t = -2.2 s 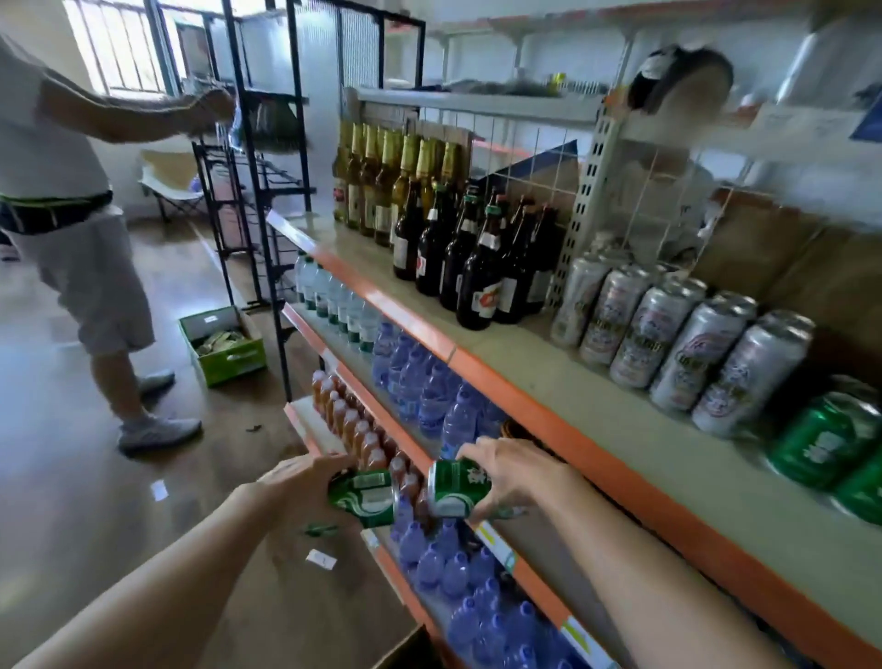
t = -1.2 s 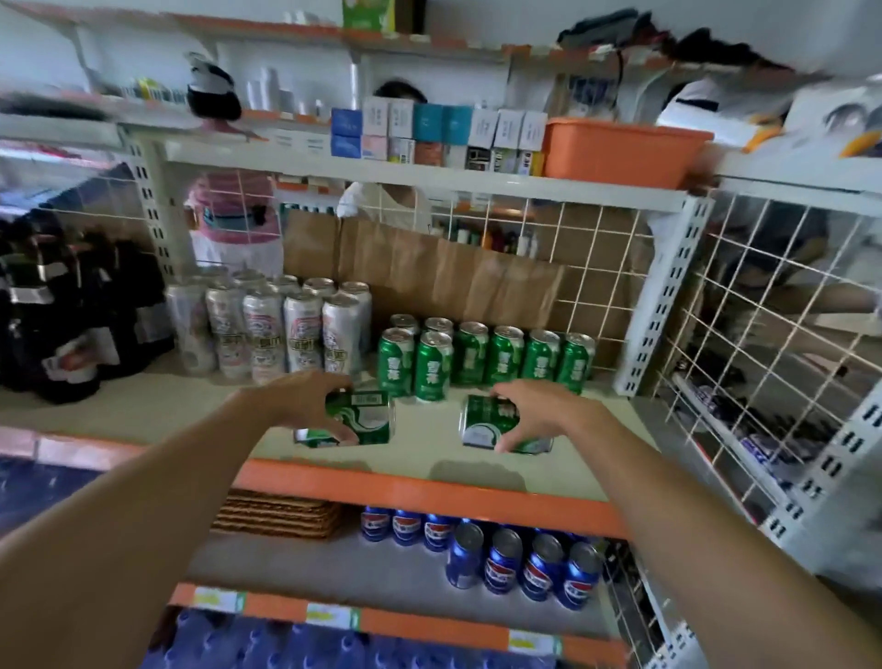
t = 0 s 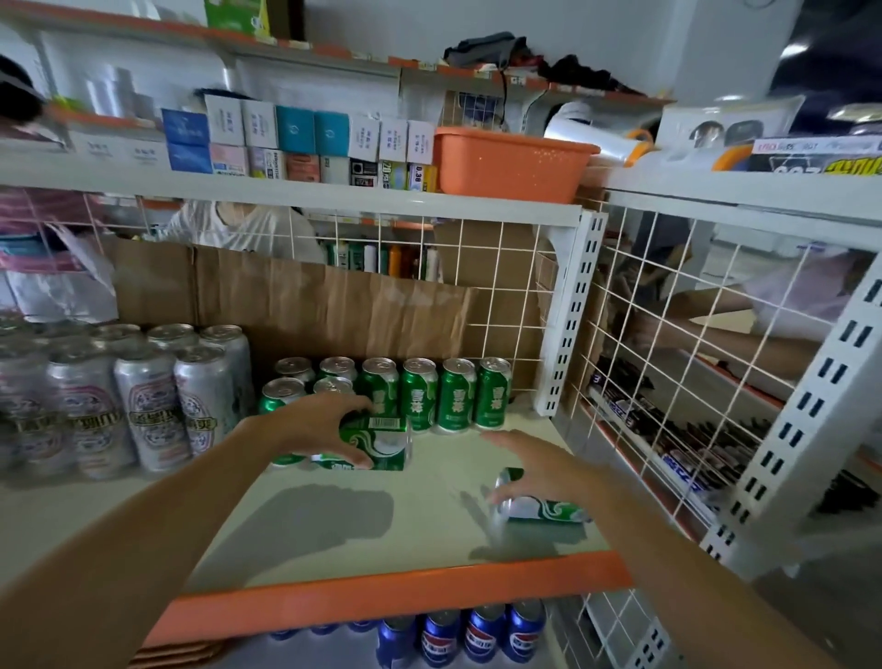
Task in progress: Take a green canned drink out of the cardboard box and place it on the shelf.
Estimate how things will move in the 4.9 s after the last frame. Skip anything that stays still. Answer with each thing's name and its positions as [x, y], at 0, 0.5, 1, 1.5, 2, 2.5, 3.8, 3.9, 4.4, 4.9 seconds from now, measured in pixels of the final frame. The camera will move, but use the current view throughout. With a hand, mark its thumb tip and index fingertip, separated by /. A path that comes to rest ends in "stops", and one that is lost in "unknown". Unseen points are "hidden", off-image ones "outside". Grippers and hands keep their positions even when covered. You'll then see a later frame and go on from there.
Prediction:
green drink can: [369, 443] [376, 430] [398, 414] [407, 411] [397, 420] [395, 419] [378, 445] [379, 444] [376, 434] [374, 417]
green drink can: [540, 502] [514, 425] stops
left hand: [380, 468]/[380, 413] [391, 454]/[400, 408] [381, 437]/[380, 381] [387, 415]/[396, 370] [401, 406]/[415, 371] [417, 389]/[425, 362] [391, 449]/[386, 404] [392, 448]/[388, 402] [390, 430]/[398, 390] [390, 415]/[398, 376]
right hand: [484, 500]/[480, 429] [385, 455]/[392, 413] [407, 441]/[421, 397] [413, 452]/[418, 398] [391, 453]/[399, 400] [399, 453]/[395, 415] [421, 509]/[436, 471] stops

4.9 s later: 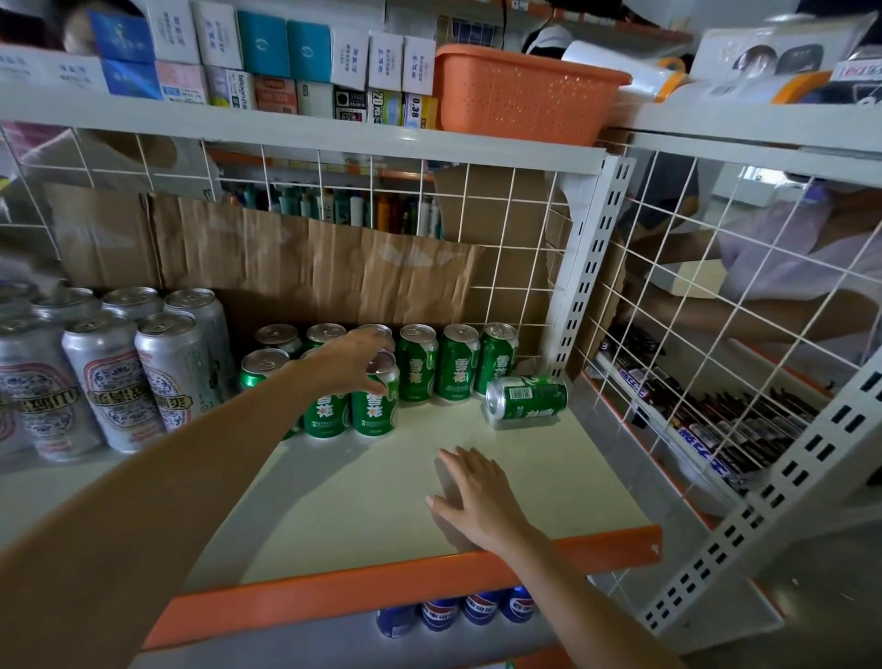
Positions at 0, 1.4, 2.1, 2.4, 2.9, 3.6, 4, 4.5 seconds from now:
green drink can: [526, 399] [526, 399] [517, 401] [500, 406] [425, 423] [425, 433] [434, 433] [442, 442]
left hand: [389, 389]/[397, 345] [409, 515]/[413, 455] [409, 513]/[413, 456] [419, 506]/[409, 446] [431, 448]/[407, 376] [412, 463]/[403, 390] [401, 453]/[402, 391] [422, 472]/[418, 402]
right hand: [423, 496]/[438, 446] [496, 429]/[512, 388] [522, 426]/[519, 375] [500, 434]/[500, 379] [428, 457]/[423, 390] [443, 461]/[430, 392] [443, 452]/[438, 413] [452, 428]/[440, 427]

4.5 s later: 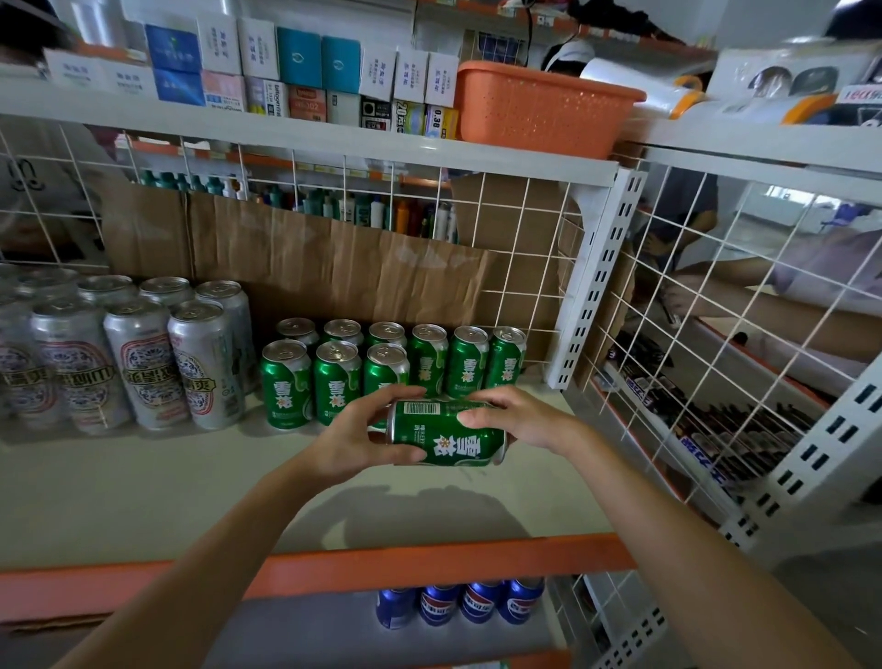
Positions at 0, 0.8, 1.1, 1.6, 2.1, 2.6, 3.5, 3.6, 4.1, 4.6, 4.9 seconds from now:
green drink can: [445, 432] [446, 414] [450, 419] [448, 426] [452, 425] [440, 409] [431, 386] stops
left hand: [425, 459]/[425, 395] [432, 442]/[420, 400] [443, 460]/[431, 413] [458, 480]/[434, 432] [460, 479]/[437, 425] [400, 524]/[388, 459] [393, 521]/[391, 462] [394, 520]/[391, 462] [410, 522]/[390, 465] [372, 522]/[366, 458] [376, 537]/[368, 464]
right hand: [455, 420]/[445, 420] [458, 411]/[464, 378] [458, 410]/[460, 379] [444, 414]/[453, 376] [451, 429]/[455, 391] [435, 423]/[448, 379] [429, 397]/[445, 360] [430, 398]/[447, 362] [428, 396]/[449, 368] [428, 473]/[457, 424] [442, 509]/[463, 457]

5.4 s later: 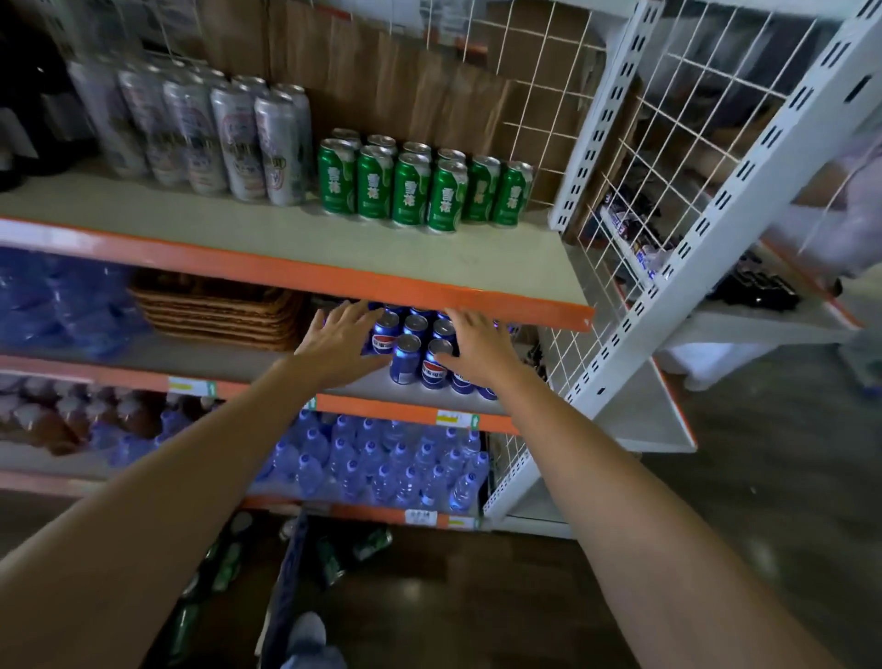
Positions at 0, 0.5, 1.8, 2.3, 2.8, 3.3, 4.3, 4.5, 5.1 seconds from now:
green drink can: hidden hidden [150, 619] [150, 619] [175, 625] [183, 624] [110, 585] [49, 531] outside
green drink can: hidden hidden [224, 569] [224, 569] [225, 580] [226, 580] [194, 508] [164, 458] [156, 307]
left hand: [391, 353]/[383, 301] [233, 416]/[211, 365] [167, 633]/[120, 633] [190, 633]/[157, 635] [199, 628]/[160, 618] [201, 630]/[169, 617] [139, 598]/[117, 562] [83, 549]/[66, 507] [13, 391]/[24, 322]
right hand: [437, 352]/[450, 302] [284, 393]/[286, 341] [214, 540]/[193, 514] [220, 576]/[205, 558] [233, 588]/[206, 577] [237, 589]/[209, 580] [199, 525]/[166, 509] [168, 478]/[134, 459] [138, 333]/[115, 289]

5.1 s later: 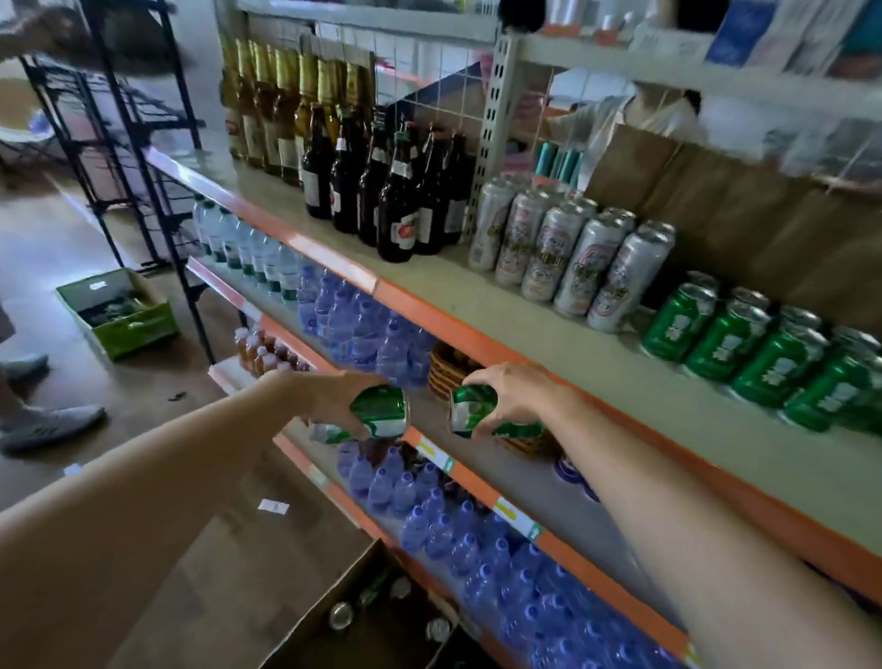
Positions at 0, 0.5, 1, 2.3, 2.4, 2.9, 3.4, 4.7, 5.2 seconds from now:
green drink can: [367, 414] [543, 389] [739, 412] [735, 369] [740, 367] [749, 367] stops
green drink can: [487, 412] [724, 454] outside outside outside outside outside outside outside
left hand: [365, 440]/[387, 379] [534, 405]/[568, 358] [710, 428]/[748, 385] [745, 386]/[776, 347] [772, 387]/[799, 345] outside outside [832, 473]/[829, 431] [807, 491]/[810, 449]
right hand: [469, 436]/[460, 380] [680, 472]/[687, 398] outside outside outside outside outside outside [865, 444]/outside

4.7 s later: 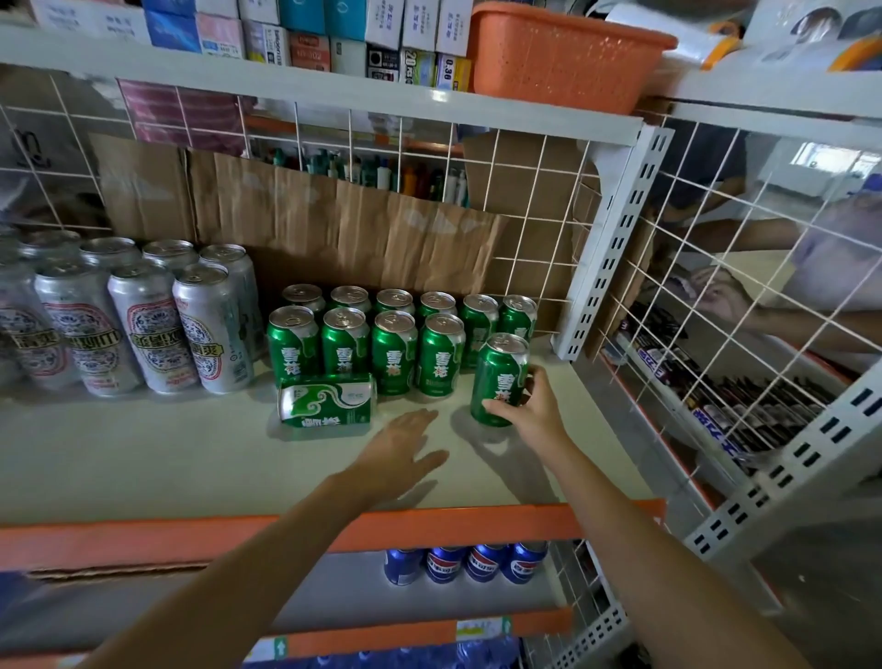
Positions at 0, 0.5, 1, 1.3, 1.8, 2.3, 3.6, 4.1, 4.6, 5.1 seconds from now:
green drink can: [327, 403] [327, 403] [327, 403] [327, 403] [327, 403] [326, 404] [378, 395] [434, 411] [434, 414] [429, 417]
green drink can: [499, 379] [488, 365] [484, 355] stops
left hand: [448, 449]/[439, 404] [444, 469]/[438, 422] [444, 468]/[438, 423] [446, 470]/[438, 423] [444, 467]/[439, 421] [375, 413]/[371, 379] [372, 426]/[361, 353] [418, 436]/[425, 363] [430, 416]/[422, 346] [429, 397]/[428, 352]
right hand: [482, 405]/[511, 372] [469, 393]/[502, 360] [469, 382]/[497, 349] [472, 383]/[498, 349] [462, 394]/[492, 370] [469, 459]/[481, 427] [450, 439]/[476, 386] [434, 440]/[448, 372] [435, 445]/[451, 396] [405, 457]/[441, 380]

